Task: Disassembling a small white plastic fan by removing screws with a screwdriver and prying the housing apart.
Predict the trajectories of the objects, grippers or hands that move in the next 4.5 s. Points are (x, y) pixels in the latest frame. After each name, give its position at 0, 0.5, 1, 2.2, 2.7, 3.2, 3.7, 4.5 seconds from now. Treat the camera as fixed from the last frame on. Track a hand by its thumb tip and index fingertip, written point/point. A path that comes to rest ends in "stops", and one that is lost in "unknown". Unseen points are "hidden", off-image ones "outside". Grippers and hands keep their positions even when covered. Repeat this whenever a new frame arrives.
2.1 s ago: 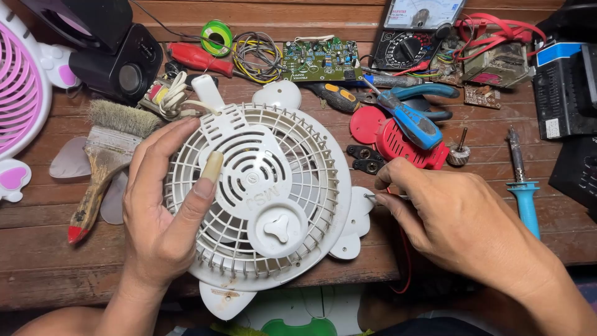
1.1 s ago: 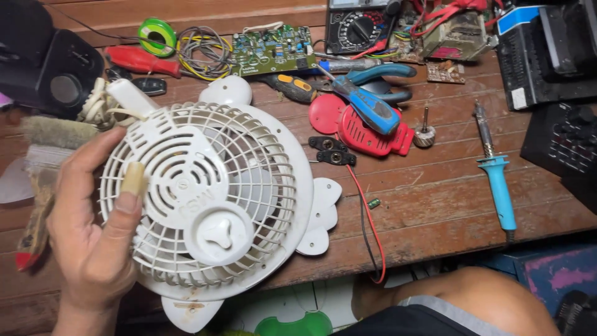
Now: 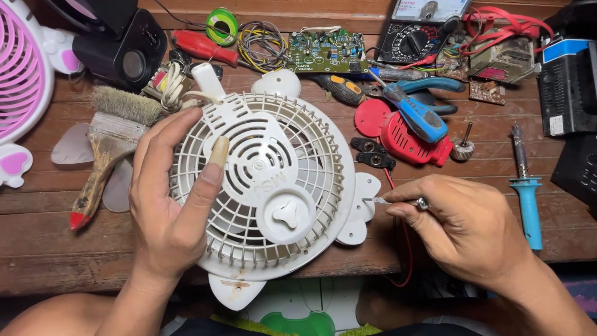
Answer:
white plastic fan: (261, 185) (263, 187) (263, 186) (241, 193) (239, 194) (246, 191) (253, 186) (264, 181)
small metal screwdriver: (401, 202) (397, 203) (387, 203) (381, 207) (386, 201) (384, 206) (386, 204) (396, 208)
bundled white power cord: (174, 87) (168, 101) (171, 97) stops
right hand: (399, 209)/(394, 205) (394, 209)/(393, 207) (383, 205)/(399, 209) (382, 209)/(404, 204) (378, 209)/(406, 207) (393, 210)/(408, 209) (400, 213)/(399, 210) (405, 208)/(395, 208)

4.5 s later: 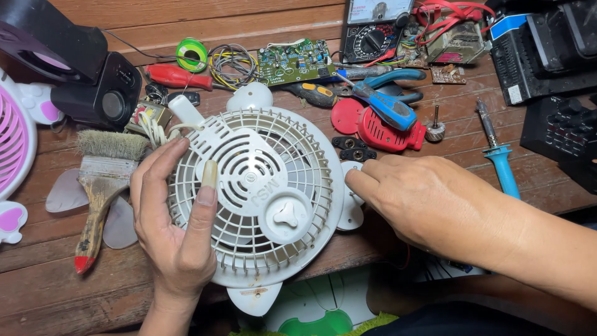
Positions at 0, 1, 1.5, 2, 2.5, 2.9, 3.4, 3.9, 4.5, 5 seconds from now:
small metal screwdriver: (381, 197) (372, 194) (372, 192) (371, 193) (395, 176) (384, 214) (383, 198) (377, 179) stops
bundled white power cord: (154, 129) (154, 129) (154, 129) (154, 129) (154, 129) (154, 129) (150, 153) (145, 179) stops
left hand: (205, 192)/(184, 146) (205, 192)/(184, 145) (205, 193)/(184, 145) (206, 193)/(184, 145) (207, 193)/(186, 145) (206, 190)/(185, 144) (219, 207)/(174, 162) (234, 228)/(168, 186) stops
right hand: (389, 196)/(379, 197) (394, 195)/(389, 199) (374, 197)/(381, 186) (391, 194)/(392, 197) (405, 185)/(416, 176) (387, 223)/(400, 219) (379, 207)/(411, 214) (376, 182)/(397, 190) (384, 191)/(374, 191) (379, 185)/(386, 189)

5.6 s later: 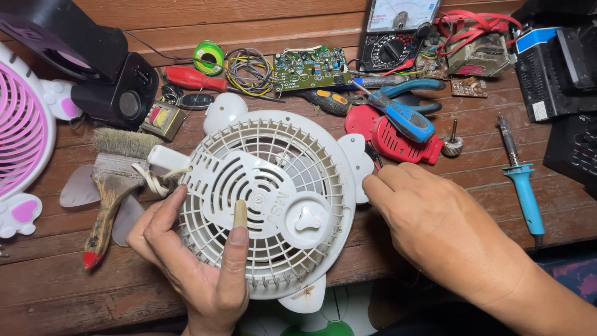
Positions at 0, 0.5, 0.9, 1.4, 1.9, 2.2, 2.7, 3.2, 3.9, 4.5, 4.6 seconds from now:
right hand: (396, 204)/(388, 207) (397, 203)/(390, 204) (397, 204)/(388, 207) (404, 201)/(395, 204) (391, 203)/(402, 195) (407, 201)/(394, 201) (389, 202)/(399, 191) (382, 197)/(382, 198) (389, 194)/(387, 194) (389, 190)/(383, 189) (375, 198)/(381, 184)

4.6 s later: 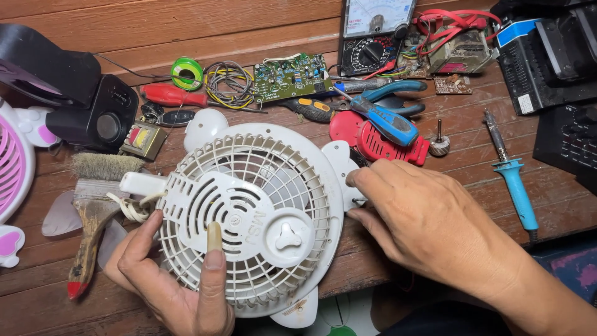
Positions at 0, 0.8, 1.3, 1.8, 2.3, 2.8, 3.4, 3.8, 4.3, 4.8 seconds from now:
white plastic fan: (249, 219) (247, 219) (246, 220) (243, 219) (243, 220) (244, 219) (242, 224) (224, 240) (233, 234) (240, 224)
small metal screwdriver: (372, 202) (370, 200) (369, 196) (373, 196) (371, 197) (371, 195) (401, 173) (407, 191) (419, 156) (382, 177)
left hand: (216, 258)/(153, 215) (215, 258)/(152, 216) (216, 259)/(154, 217) (218, 259)/(154, 216) (217, 260)/(154, 216) (216, 260)/(154, 217) (207, 247)/(150, 212) (97, 223)/(51, 190) (146, 179)/(138, 168) (126, 169)/(134, 164)
right hand: (358, 206)/(363, 192) (373, 202)/(363, 195) (359, 202)/(372, 195) (363, 203)/(367, 186) (366, 210)/(364, 192) (374, 202)/(379, 199) (397, 178)/(398, 168) (390, 188)/(392, 180) (414, 154)/(400, 171) (370, 205)/(362, 171)

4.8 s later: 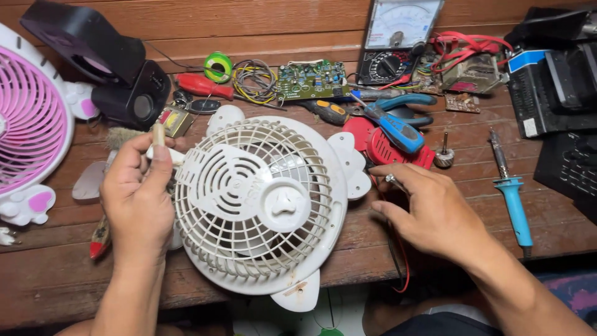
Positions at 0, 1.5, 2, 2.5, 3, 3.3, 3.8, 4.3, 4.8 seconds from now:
white plastic fan: (260, 203) (251, 199) (250, 201) (256, 206) (256, 202) (252, 193) (249, 191) (254, 193) (249, 192)
small metal screwdriver: (391, 181) (424, 196) (509, 156) (481, 135) (490, 134) (372, 199) (385, 179) (358, 197) (392, 173)
pink plastic bow: hidden (389, 174) (475, 134) (448, 115) (435, 118) stops
left hand: (163, 145)/(169, 141) (140, 139)/(148, 143) (140, 144)/(146, 146) (154, 148)/(158, 145) (154, 151)/(161, 148) (144, 170)/(148, 162) (141, 189)/(144, 181) (151, 187)/(166, 186) (169, 203)/(159, 189)
right hand: (377, 206)/(372, 173) (396, 212)/(409, 176) (473, 166)/(491, 143) (451, 146)/(462, 120) (474, 140)/(465, 140) (366, 205)/(360, 188) (378, 180)/(360, 169) (354, 205)/(375, 216) (388, 174)/(374, 181)

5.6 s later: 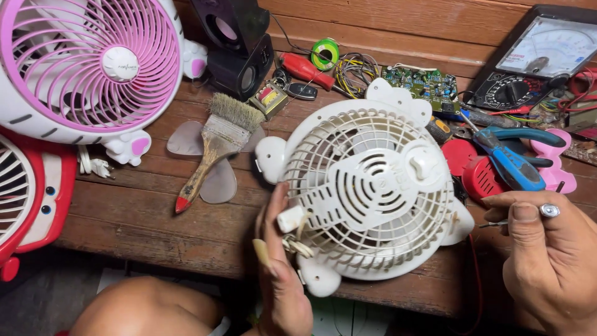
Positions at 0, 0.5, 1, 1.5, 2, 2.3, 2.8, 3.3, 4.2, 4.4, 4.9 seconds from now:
white plastic fan: (368, 189) (378, 186) (382, 184) (382, 184) (382, 184) (377, 178) (385, 179) (390, 180) (377, 175) (379, 175) (381, 178)
small metal screwdriver: (522, 217) (528, 209) (535, 214) (535, 217) (547, 207) (529, 204) (513, 203) (511, 215) (481, 212) (477, 215) (477, 218)
bundled white power cord: (297, 245) (308, 246) (302, 262) (263, 176) (260, 172) (258, 172) (265, 187) (305, 203) hidden hidden hidden
left hand: (258, 268)/(275, 189) (319, 250)/(293, 201) (325, 263)/(295, 239) (302, 171)/(264, 152) (292, 164)/(266, 157) (284, 163)/(270, 151) (272, 164)/(265, 155) (335, 203)/(308, 192) (318, 185)/(302, 199) stops
right hand: (522, 198)/(494, 200) (518, 198)/(514, 187) (523, 203)/(508, 197) (522, 206)/(515, 194) (532, 196)/(557, 185) (521, 198)/(530, 189) (506, 199)/(509, 191) (497, 212)/(547, 239) (482, 221)/(502, 215) (480, 216)/(515, 224) (497, 223)/(509, 227)

